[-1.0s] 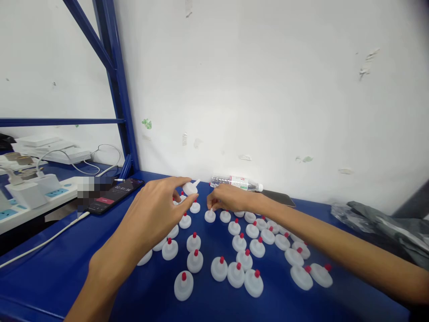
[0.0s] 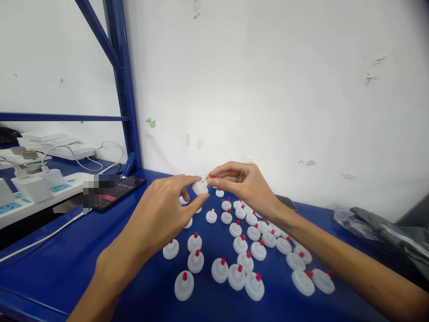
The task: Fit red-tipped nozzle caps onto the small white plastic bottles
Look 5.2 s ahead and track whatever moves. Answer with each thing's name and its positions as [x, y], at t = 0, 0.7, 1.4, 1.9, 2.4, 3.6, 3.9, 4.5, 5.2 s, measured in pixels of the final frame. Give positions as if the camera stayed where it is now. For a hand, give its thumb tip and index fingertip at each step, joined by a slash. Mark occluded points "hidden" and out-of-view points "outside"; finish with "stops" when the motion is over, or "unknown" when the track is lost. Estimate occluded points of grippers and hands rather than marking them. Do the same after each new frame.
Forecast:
white plastic nozzle cap: [200, 187] [218, 203] [216, 211] stops
white plastic nozzle cap: [211, 216] [211, 216] [211, 216] [211, 216] [211, 216] [211, 216] [209, 211] [216, 202] [221, 199]
small red tip: [212, 177] [218, 197] [218, 202] stops
small red tip: hidden hidden [211, 185] hidden hidden [197, 182] [201, 191] [204, 200] [212, 200]
left hand: [209, 192]/[204, 180] [187, 172]/[182, 161] [187, 175]/[187, 171] [190, 178]/[190, 174] [189, 179]/[189, 177] [198, 185]/[200, 184] [200, 193]/[204, 191] [205, 199]/[209, 202] [214, 198]/[226, 203]
right hand: [211, 184]/[209, 179] [217, 195]/[217, 195] [217, 183]/[213, 180] [208, 182]/[207, 176] [203, 187]/[202, 180] [209, 211]/[210, 206] [209, 209]/[213, 209] [210, 212]/[215, 207] [209, 210]/[213, 206]

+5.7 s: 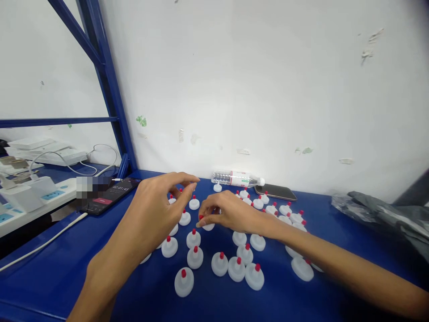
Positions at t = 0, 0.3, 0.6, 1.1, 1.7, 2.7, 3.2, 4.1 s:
white plastic nozzle cap: [217, 187] [217, 187] [217, 187] [217, 187] [183, 181] [188, 186] [190, 188] [219, 201]
small red tip: [207, 213] [207, 213] [207, 213] [207, 213] [207, 213] hidden hidden [221, 191]
left hand: [197, 185]/[200, 182] [198, 186]/[200, 184] [200, 186]/[202, 185] [198, 186]/[199, 191] [191, 184]/[184, 173] [194, 189]/[190, 179] [195, 191]/[191, 181] [191, 183]/[184, 162]
right hand: [194, 227]/[203, 227] [199, 231]/[204, 228] [211, 233]/[206, 219] [219, 184]/[218, 184] [207, 197]/[205, 197] [219, 223]/[213, 221] [213, 202]/[205, 202] [217, 201]/[215, 198]

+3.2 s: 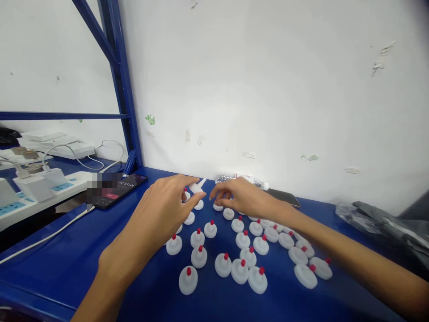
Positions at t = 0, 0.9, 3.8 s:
white plastic nozzle cap: [196, 188] [225, 202] [217, 225]
small red tip: hidden [227, 192] [218, 218]
left hand: [203, 191]/[198, 181] [201, 182]/[193, 162] [140, 182]/[134, 184]
right hand: [218, 203]/[211, 202] [224, 201]/[222, 199] [322, 207]/[322, 205]

